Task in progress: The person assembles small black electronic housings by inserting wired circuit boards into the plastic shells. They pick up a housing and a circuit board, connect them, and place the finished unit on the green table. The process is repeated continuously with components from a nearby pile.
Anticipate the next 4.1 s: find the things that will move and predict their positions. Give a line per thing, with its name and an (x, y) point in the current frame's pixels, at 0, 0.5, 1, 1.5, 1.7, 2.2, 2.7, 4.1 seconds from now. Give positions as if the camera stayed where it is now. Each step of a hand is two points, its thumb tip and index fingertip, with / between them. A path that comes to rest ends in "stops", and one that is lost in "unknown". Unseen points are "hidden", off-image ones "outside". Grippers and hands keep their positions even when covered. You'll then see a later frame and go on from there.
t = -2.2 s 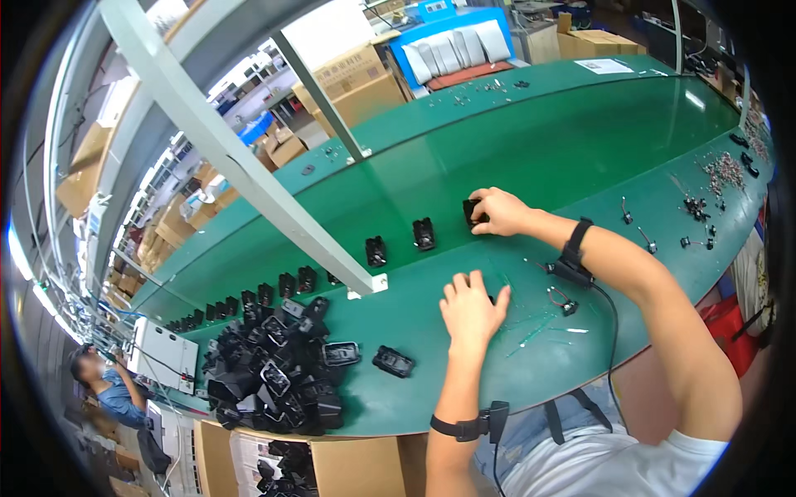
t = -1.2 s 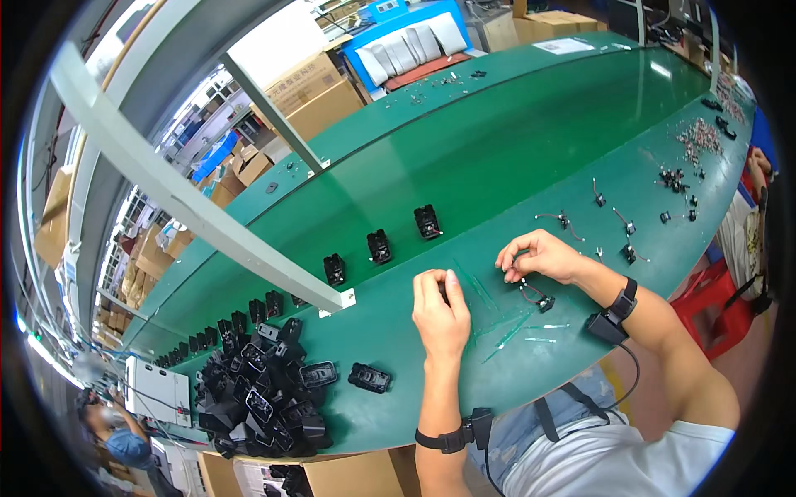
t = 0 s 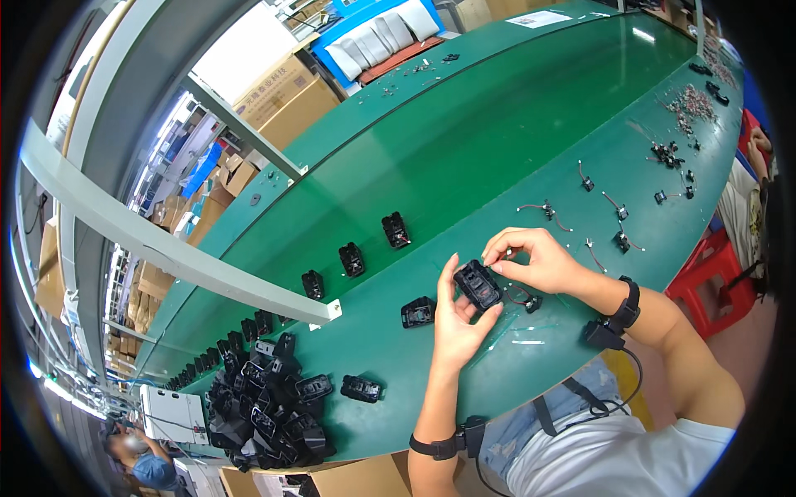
black plastic housing: (478, 285) (472, 283) (469, 282) (475, 292) (474, 296) (475, 317) (474, 323) (388, 240)
black plastic housing: (418, 312) (418, 312) (418, 312) (418, 312) (418, 312) (418, 312) (418, 312) (443, 291)
small wired circuit board: (490, 265) (477, 278) (480, 289) (486, 309) (485, 309) hidden hidden hidden
left hand: (501, 306)/(456, 256) (498, 297)/(451, 254) (501, 301)/(448, 254) (505, 321)/(457, 267) (498, 318)/(450, 272) (448, 294)/(457, 297) (455, 290)/(458, 303) (458, 296)/(437, 275)
right hand: (495, 265)/(489, 260) (490, 286)/(483, 278) (491, 293)/(487, 284) (503, 320)/(488, 304) (502, 331)/(487, 310) (497, 316)/(487, 315) (500, 321)/(493, 317) (510, 275)/(518, 255)

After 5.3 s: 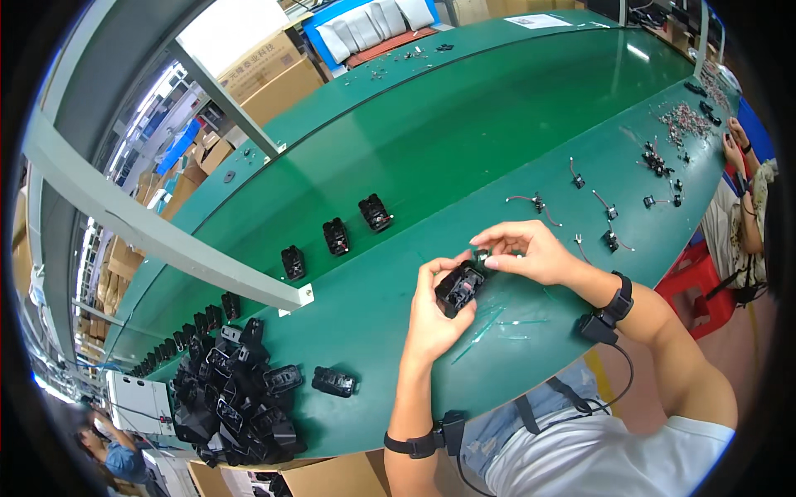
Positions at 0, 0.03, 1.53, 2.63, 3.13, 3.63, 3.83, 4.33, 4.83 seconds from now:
black plastic housing: (458, 288) (460, 288) (481, 278) (395, 194) (380, 202) stops
black plastic housing: (333, 381) (333, 381) (333, 381) hidden (410, 307) (446, 281) (453, 285) (451, 283) (462, 280)
small wired circuit board: hidden hidden hidden (441, 271) (458, 264) (480, 257) (476, 258) (470, 292) (470, 300)
left hand: (475, 302)/(453, 261) (477, 304)/(455, 262) (464, 268)/(470, 288) (352, 366)/(318, 352) (443, 308)/(392, 278) (469, 296)/(429, 254) (479, 300)/(439, 255) (483, 298)/(440, 257) (494, 308)/(450, 255)
right hand: (489, 259)/(477, 251) (490, 259)/(480, 252) (493, 277)/(493, 281) (400, 219)/(396, 202) (476, 274)/(461, 250) (478, 268)/(474, 263) (482, 262)/(478, 256) (479, 288)/(471, 278) (482, 291)/(475, 284)

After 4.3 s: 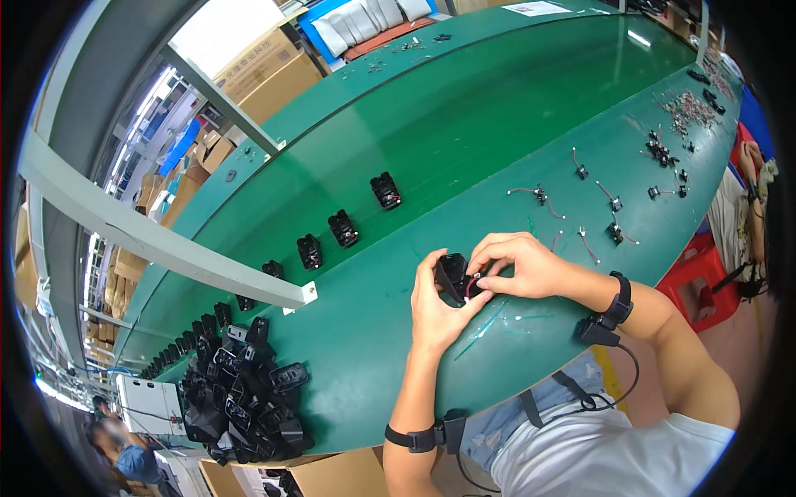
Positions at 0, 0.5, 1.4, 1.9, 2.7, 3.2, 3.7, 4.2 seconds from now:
black plastic housing: (453, 278) (461, 277) (456, 280) (468, 283) (415, 170) (401, 186) stops
black plastic housing: (290, 378) (290, 378) (290, 378) (290, 378) (291, 373) (308, 363) (427, 303) (454, 269)
small wired circuit board: hidden hidden (544, 255) (544, 255) (544, 255) (544, 255) (537, 256) (466, 258)
left hand: (486, 292)/(442, 250) (497, 303)/(452, 249) (486, 296)/(440, 242) (499, 300)/(453, 248) (315, 367)/(275, 358) (326, 365)/(292, 359) (440, 302)/(409, 279) (476, 272)/(458, 248)
right hand: (481, 282)/(473, 273) (484, 286)/(477, 279) (477, 303)/(461, 284) (487, 305)/(480, 295) (427, 193)/(422, 182) (479, 199)/(481, 181) (526, 271)/(535, 250) (460, 259)/(471, 254)

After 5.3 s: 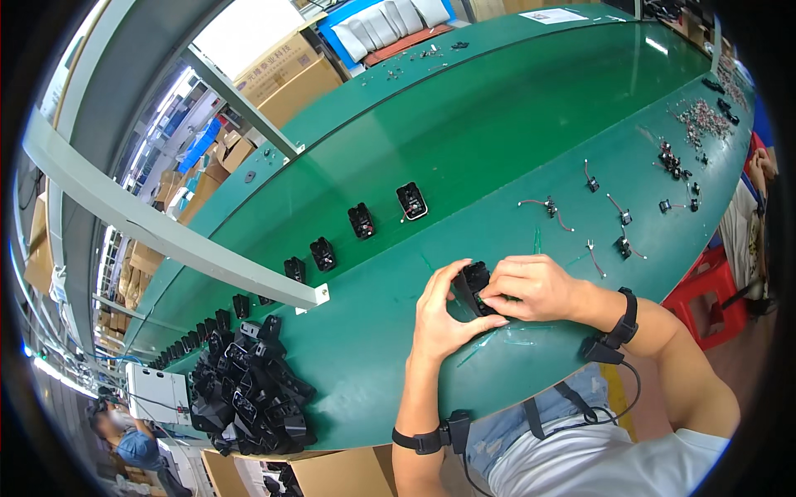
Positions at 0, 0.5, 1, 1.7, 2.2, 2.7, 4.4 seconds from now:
black plastic housing: (474, 288) (427, 309) (403, 358) (427, 210) (400, 210) stops
black plastic housing: hidden hidden hidden hidden (318, 366) (410, 311) (464, 271)
small wired circuit board: (592, 184) (592, 184) hidden hidden hidden hidden (480, 266)
left hand: (505, 321)/(467, 261) (507, 309)/(466, 249) (506, 281)/(460, 241) (339, 368)/(301, 362) (334, 376)/(319, 371) (423, 329)/(406, 313) (484, 281)/(471, 263)
right hand: (489, 300)/(490, 293) (497, 305)/(483, 294) (496, 299)/(488, 282) (460, 191)/(449, 181) (548, 185)/(529, 163) unknown

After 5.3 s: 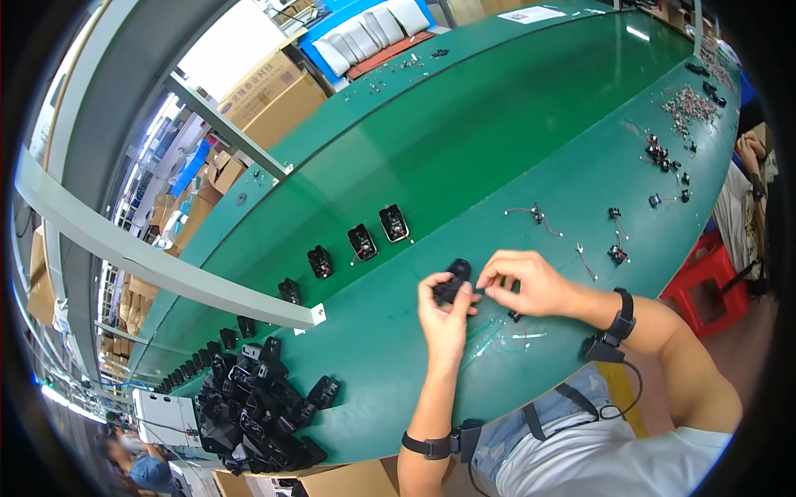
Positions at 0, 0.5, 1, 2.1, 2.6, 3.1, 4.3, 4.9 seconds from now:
black plastic housing: (451, 282) (449, 280) (471, 286) (482, 284) (477, 288) (447, 270) (378, 236) (378, 236)
black plastic housing: (323, 393) (323, 393) (323, 393) (323, 393) (323, 393) (323, 393) (468, 293) (445, 294)
small wired circuit board: (515, 314) (508, 297) (504, 255) (487, 296) hidden hidden hidden hidden
small wired circuit board: (537, 214) (537, 214) (537, 214) (537, 214) (537, 214) (537, 214) (519, 211) (491, 253)
left hand: (468, 284)/(448, 275) (469, 287)/(437, 269) (488, 300)/(462, 271) (468, 294)/(472, 265) (473, 288)/(475, 287) (431, 299)/(426, 303) (482, 298)/(460, 271) (468, 304)/(444, 272)
right hand: (494, 291)/(488, 286) (514, 307)/(498, 302) (505, 256)/(492, 259) (495, 304)/(489, 291) (498, 312)/(487, 299) (463, 289)/(458, 276) (518, 226)/(513, 216) (494, 260)/(494, 253)

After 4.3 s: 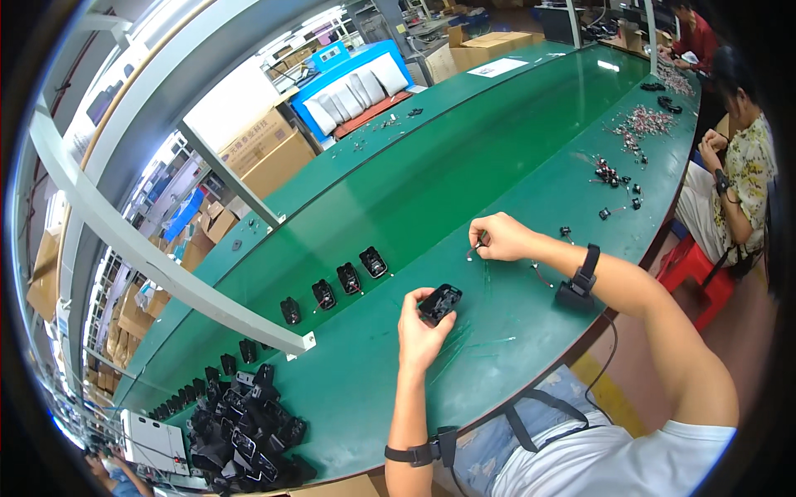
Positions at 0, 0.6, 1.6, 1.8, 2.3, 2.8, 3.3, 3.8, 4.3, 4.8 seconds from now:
black plastic housing: (439, 304) (419, 305) (439, 302) (435, 300) (442, 304) (439, 313) (406, 241) (395, 247) stops
black plastic housing: hidden hidden hidden hidden hidden hidden hidden (312, 420) (375, 366) (419, 310)
small wired circuit board: (481, 239) (457, 272) (452, 312) hidden hidden hidden hidden hidden hidden hidden
small wired circuit board: hidden hidden hidden hidden hidden hidden (443, 299) (443, 299) (450, 287) (466, 282)
left hand: (455, 315)/(434, 293) (442, 319)/(420, 294) (453, 330)/(436, 289) (442, 320)/(430, 286) (433, 304)/(437, 292) (433, 299)/(437, 290) (312, 388)/(289, 381) (333, 421)/(321, 420) (389, 369)/(371, 370) (444, 316)/(414, 296)
right hand: (483, 253)/(478, 245) (462, 279)/(462, 274) (461, 317)/(464, 316) (463, 329)/(459, 321) (466, 327)/(466, 315) (460, 317)/(457, 307) (424, 255)/(420, 241) (429, 258)/(411, 253) (448, 297)/(441, 293) (449, 299)/(449, 294)

